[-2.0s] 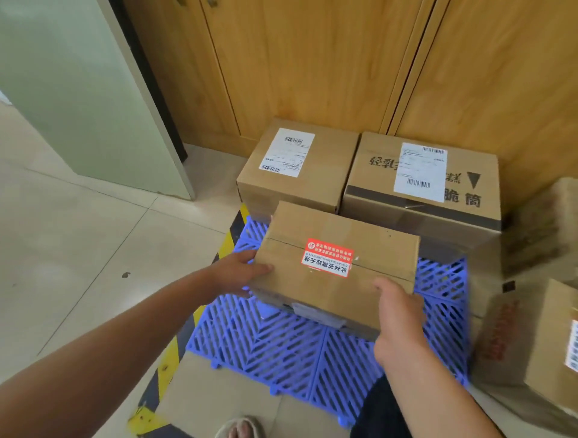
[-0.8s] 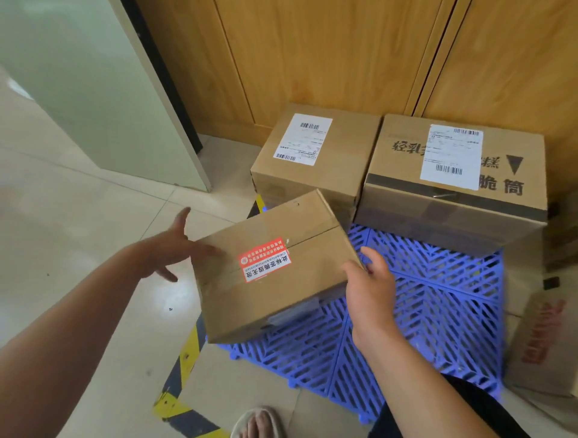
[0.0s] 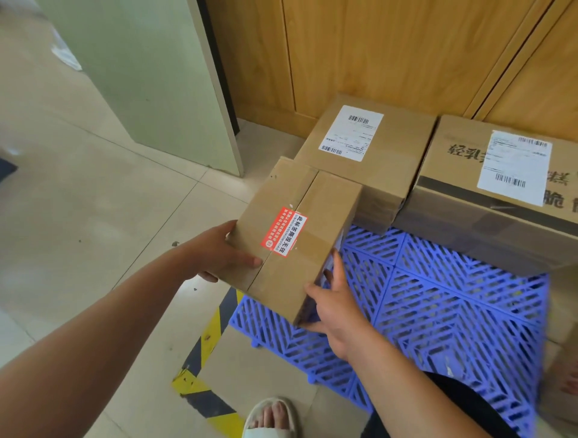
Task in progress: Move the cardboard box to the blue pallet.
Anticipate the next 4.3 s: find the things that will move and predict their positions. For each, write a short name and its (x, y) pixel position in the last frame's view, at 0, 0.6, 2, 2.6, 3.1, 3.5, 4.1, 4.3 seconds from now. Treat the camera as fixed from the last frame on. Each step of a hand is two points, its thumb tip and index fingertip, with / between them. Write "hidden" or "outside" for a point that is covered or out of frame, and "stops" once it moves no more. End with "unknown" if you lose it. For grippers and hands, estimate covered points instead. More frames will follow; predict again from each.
long cardboard box with red-and-white sticker: (291, 237) (297, 238) (364, 259) stops
small MAKEUP box with red-and-white sticker: (562, 388) (562, 388) (562, 388) (562, 388) (562, 388) (562, 388) outside outside
left hand: (264, 262)/(243, 227) (265, 264)/(249, 229) outside outside unknown
right hand: (304, 281)/(332, 246) (304, 290)/(333, 250) outside outside outside outside outside outside

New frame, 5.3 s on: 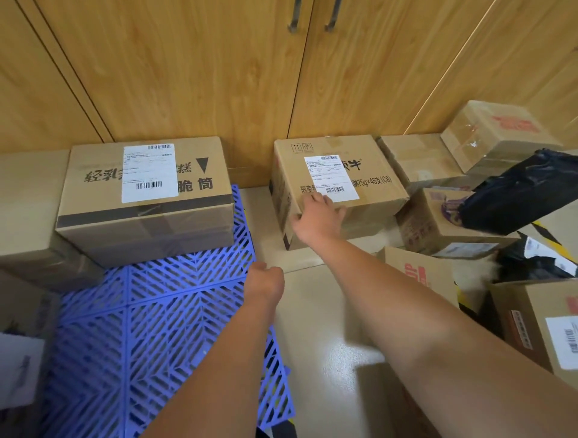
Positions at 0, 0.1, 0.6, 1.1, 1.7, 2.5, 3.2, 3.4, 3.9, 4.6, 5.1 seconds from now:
large cardboard box with black Chinese print: (339, 185) (340, 184) (351, 196) (338, 184) (339, 210) (346, 244) (231, 320) (238, 314) (168, 335) (154, 283) (153, 273)
left hand: (276, 273)/(267, 268) (275, 273)/(266, 270) (328, 258)/(310, 233) (283, 266)/(274, 253) (304, 242)/(263, 231) (322, 214)/(291, 193) (134, 315)/(105, 284) (133, 317)/(139, 318) outside (34, 334)/(10, 323) (39, 315)/(17, 303)
right hand: (297, 215)/(305, 200) (306, 225)/(306, 211) (369, 248)/(372, 231) (291, 216)/(315, 188) (372, 279)/(359, 245) (382, 287)/(379, 283) (275, 263)/(280, 259) (260, 230)/(276, 245) (261, 265)/(262, 274) (227, 277)/(235, 262) (224, 262)/(228, 252)

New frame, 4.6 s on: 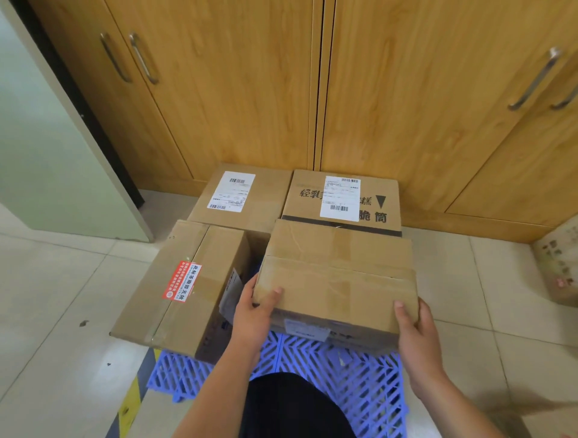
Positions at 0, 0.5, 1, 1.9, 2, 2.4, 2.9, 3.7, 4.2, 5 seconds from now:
large cardboard box with black Chinese print: (338, 282) (335, 274) (339, 269) (333, 273) stops
left hand: (280, 286)/(264, 274) (281, 276)/(267, 263) (275, 268)/(257, 260) unknown
right hand: (399, 300)/(403, 290) (398, 287)/(399, 281) (394, 290)/(412, 288) unknown

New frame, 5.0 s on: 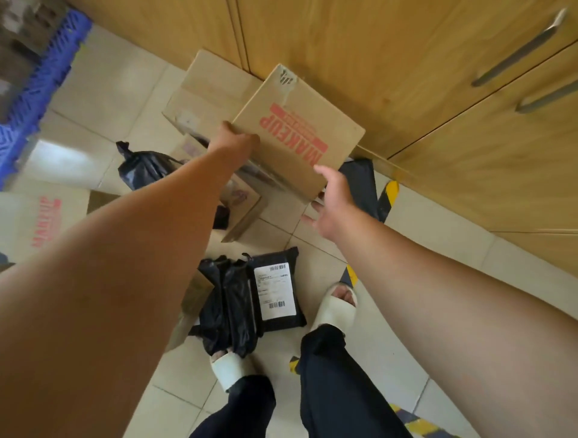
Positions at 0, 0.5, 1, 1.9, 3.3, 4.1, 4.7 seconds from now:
small taped MAKEUP box: (296, 134) (325, 322) hidden hidden hidden hidden outside

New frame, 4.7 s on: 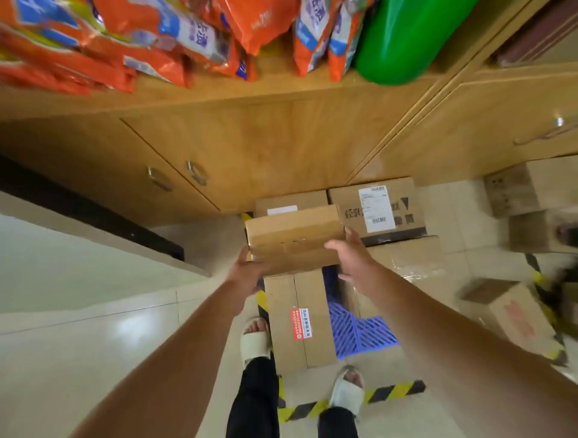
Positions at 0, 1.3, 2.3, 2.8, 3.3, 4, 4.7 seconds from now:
small taped MAKEUP box: (295, 239) (289, 205) stops
left hand: (269, 268)/(260, 249) (313, 320)/(318, 306) outside outside outside outside outside
right hand: (323, 246)/(342, 227) (453, 349)/(439, 341) outside outside outside outside outside

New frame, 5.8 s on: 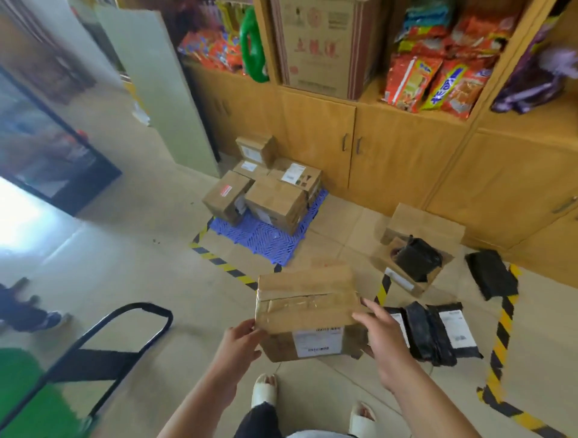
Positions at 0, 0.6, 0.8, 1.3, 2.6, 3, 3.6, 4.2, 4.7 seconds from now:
small taped box with large white label and red stamp: (309, 314) (180, 250) (180, 221) (194, 162) (277, 146) stops
left hand: (274, 335)/(278, 329) (122, 261)/(130, 253) (130, 226)/(135, 216) (159, 154)/(164, 148) (259, 145)/(262, 141) (244, 152)/(250, 139) (244, 151)/(251, 140) (225, 163)/(230, 164) (212, 161)/(216, 161)
right hand: (353, 312)/(356, 296) (200, 247)/(215, 234) (200, 215)/(215, 205) (210, 157)/(226, 155) (283, 153)/(289, 150) (282, 153)/(285, 156) (277, 153)/(279, 156) (233, 157)/(231, 158) (231, 189)/(231, 191)

